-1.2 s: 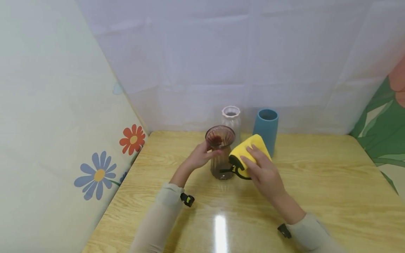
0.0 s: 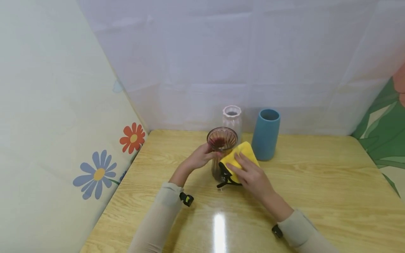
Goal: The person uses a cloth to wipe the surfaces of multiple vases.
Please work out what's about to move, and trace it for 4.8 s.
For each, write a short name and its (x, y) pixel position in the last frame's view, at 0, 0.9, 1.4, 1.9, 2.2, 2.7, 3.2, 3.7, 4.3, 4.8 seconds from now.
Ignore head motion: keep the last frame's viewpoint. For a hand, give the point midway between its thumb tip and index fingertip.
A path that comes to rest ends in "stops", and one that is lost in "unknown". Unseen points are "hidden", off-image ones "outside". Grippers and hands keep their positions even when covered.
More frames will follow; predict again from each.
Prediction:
yellow cloth with black trim: (239, 163) (245, 175) (249, 159) (245, 157) (241, 160) (240, 165) (241, 170) (242, 177) (242, 155) (237, 158)
left hand: (217, 147) (217, 146) (215, 142) (217, 143) (217, 144) (216, 143) (214, 143) (210, 137) stops
right hand: (225, 168) (228, 178) (237, 164) (231, 163) (226, 165) (225, 171) (225, 177) (227, 178) (229, 161) (223, 165)

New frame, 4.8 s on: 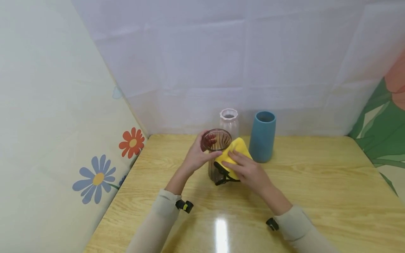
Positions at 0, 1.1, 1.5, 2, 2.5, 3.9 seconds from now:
yellow cloth with black trim: (234, 160) (235, 172) (237, 175) (238, 159) (234, 158) (233, 171)
right hand: (221, 166) (220, 179) (220, 182) (225, 166) (219, 163) (218, 178)

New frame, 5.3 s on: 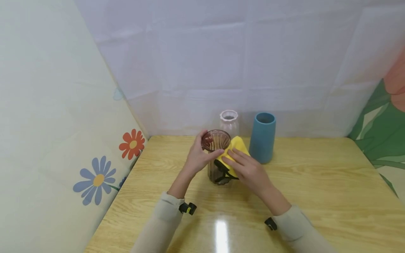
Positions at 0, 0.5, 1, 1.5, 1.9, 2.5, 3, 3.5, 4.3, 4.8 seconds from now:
yellow cloth with black trim: (234, 157) (232, 163) (232, 169) (235, 176) (232, 172) (231, 158) (228, 162) (229, 169) (232, 177) (231, 159)
right hand: (220, 162) (219, 169) (218, 176) (217, 183) (221, 175) (217, 166) (215, 171) (215, 176) (218, 183) (220, 167)

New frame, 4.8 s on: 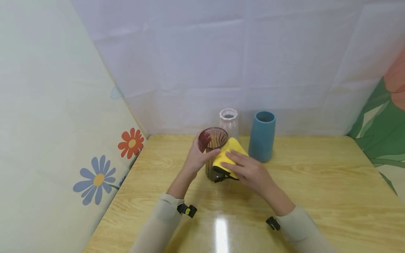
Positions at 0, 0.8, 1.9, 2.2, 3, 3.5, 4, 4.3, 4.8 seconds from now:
yellow cloth with black trim: (231, 158) (227, 162) (230, 175) (229, 177) (228, 157) (228, 162) (228, 169) (230, 172) (231, 165)
right hand: (220, 167) (214, 168) (214, 183) (219, 177) (214, 164) (215, 170) (214, 176) (215, 180) (221, 172)

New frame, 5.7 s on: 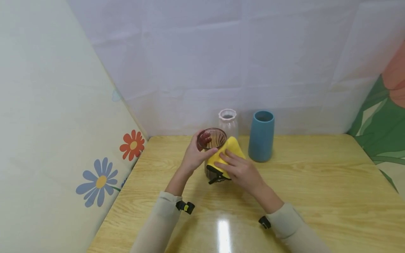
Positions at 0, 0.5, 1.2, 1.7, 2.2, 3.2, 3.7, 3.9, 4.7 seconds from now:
yellow cloth with black trim: (227, 159) (227, 164) (230, 172) (230, 169) (228, 156) (226, 164) (226, 169) (227, 171) (228, 155)
right hand: (213, 166) (213, 172) (213, 181) (220, 172) (216, 162) (212, 171) (212, 176) (212, 179) (219, 163)

